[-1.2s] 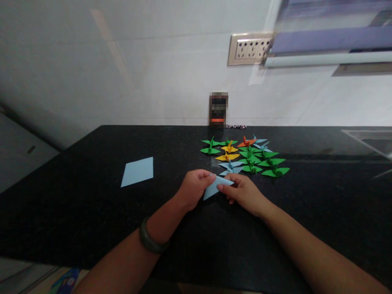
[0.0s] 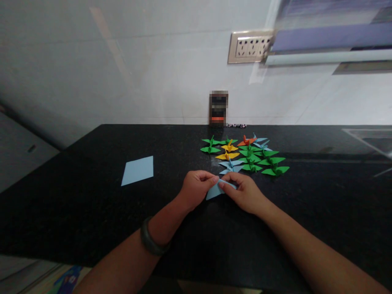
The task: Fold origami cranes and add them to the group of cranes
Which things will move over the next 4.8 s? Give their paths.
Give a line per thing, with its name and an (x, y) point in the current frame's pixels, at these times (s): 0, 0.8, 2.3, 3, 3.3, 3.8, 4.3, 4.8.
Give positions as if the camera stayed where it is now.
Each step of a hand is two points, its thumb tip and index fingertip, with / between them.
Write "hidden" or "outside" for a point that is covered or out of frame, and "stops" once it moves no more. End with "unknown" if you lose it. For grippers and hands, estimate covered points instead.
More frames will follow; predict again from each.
light blue folded origami paper: (218, 188) (221, 181) (217, 180) (231, 184) (229, 186) (230, 188) (221, 174) (226, 177)
left hand: (220, 179)/(219, 182) (219, 173)/(218, 175) (215, 174)/(218, 179) (224, 178)/(224, 184) (222, 174)/(223, 189) (224, 179)/(223, 190) (215, 170)/(216, 176) (227, 182)/(223, 188)
right hand: (220, 184)/(222, 188) (220, 177)/(226, 184) (218, 188)/(222, 182) (222, 184)/(223, 179) (227, 185)/(222, 184) (226, 189)/(221, 178) (223, 176)/(223, 176) (222, 179)/(225, 172)

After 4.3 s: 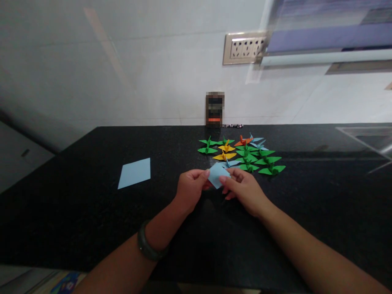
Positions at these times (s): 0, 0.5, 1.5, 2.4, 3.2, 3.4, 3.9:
light blue folded origami paper: (218, 175) (223, 178) (226, 178) (228, 178) (215, 178) (216, 179) (215, 175)
left hand: (212, 171)/(213, 177) (224, 182)/(220, 189) (224, 182)/(221, 193) (224, 187)/(220, 196) (216, 174)/(217, 178) (216, 174)/(217, 173) (214, 172)/(212, 170)
right hand: (220, 176)/(221, 176) (219, 179)/(222, 172) (224, 174)/(227, 181) (228, 169)/(228, 172) (219, 180)/(223, 182) (221, 180)/(223, 181) (221, 175)/(229, 175)

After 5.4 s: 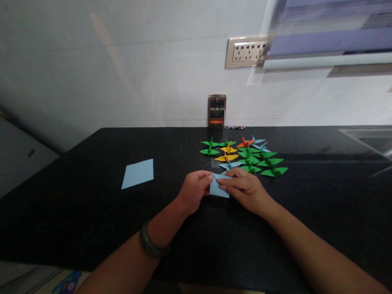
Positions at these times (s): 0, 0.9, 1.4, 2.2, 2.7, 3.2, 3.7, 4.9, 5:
light blue folded origami paper: (219, 185) (219, 184) (219, 187) (217, 179) (216, 172) (220, 174) (219, 175) stops
right hand: (223, 187)/(214, 182) (218, 185)/(222, 174) (217, 186)/(228, 189) (219, 189)/(223, 176) (222, 184)/(218, 181) (227, 175)/(225, 180) (225, 176)/(224, 182) (224, 178)/(225, 183) (224, 177)/(226, 179)

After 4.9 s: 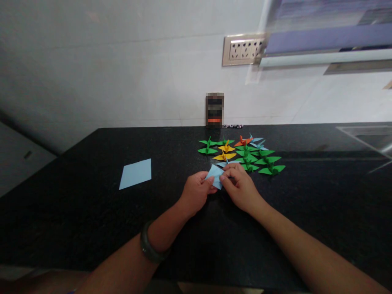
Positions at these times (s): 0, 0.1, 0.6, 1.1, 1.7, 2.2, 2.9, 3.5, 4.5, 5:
light blue folded origami paper: (215, 176) (215, 176) (220, 178) (220, 178) (215, 175) (218, 169) (217, 171) (219, 178) (214, 182) (212, 185)
left hand: (217, 177)/(220, 178) (217, 178)/(220, 178) (221, 177)/(221, 181) (215, 172)/(215, 184) (210, 170)/(213, 173) (213, 172)/(216, 169) (217, 174)/(216, 171) (216, 177)/(216, 173) (212, 171)/(216, 175) (215, 173)/(216, 180)
right hand: (222, 177)/(223, 182) (222, 176)/(224, 178) (220, 175)/(223, 183) (221, 175)/(222, 182) (217, 187)/(213, 181) (225, 175)/(221, 179) (222, 176)/(223, 180) (212, 187)/(217, 189) (222, 183)/(210, 179) (217, 186)/(212, 187)

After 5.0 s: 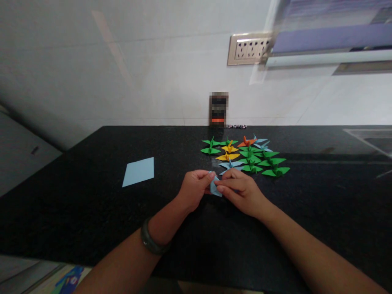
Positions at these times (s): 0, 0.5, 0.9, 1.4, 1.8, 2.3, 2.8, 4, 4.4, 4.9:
light blue folded origami paper: (214, 185) (217, 185) (216, 183) (225, 181) (222, 176) (222, 176) (223, 178) (223, 183) (224, 184) (225, 187)
left hand: (218, 173)/(218, 180) (217, 176)/(219, 179) (215, 173)/(216, 178) (228, 193)/(227, 191) (227, 187)/(225, 189) (228, 186)/(226, 188) (229, 191)/(226, 193) (223, 180)/(219, 176) (223, 181)/(219, 175) (224, 182)/(220, 180)
right hand: (220, 187)/(215, 187) (215, 186)/(219, 194) (215, 184)/(220, 189) (220, 181)/(222, 182) (220, 182)/(222, 178) (223, 178)/(224, 185) (224, 178)/(233, 188) (224, 180)/(223, 176) (225, 180)/(222, 178) (227, 176)/(224, 178)

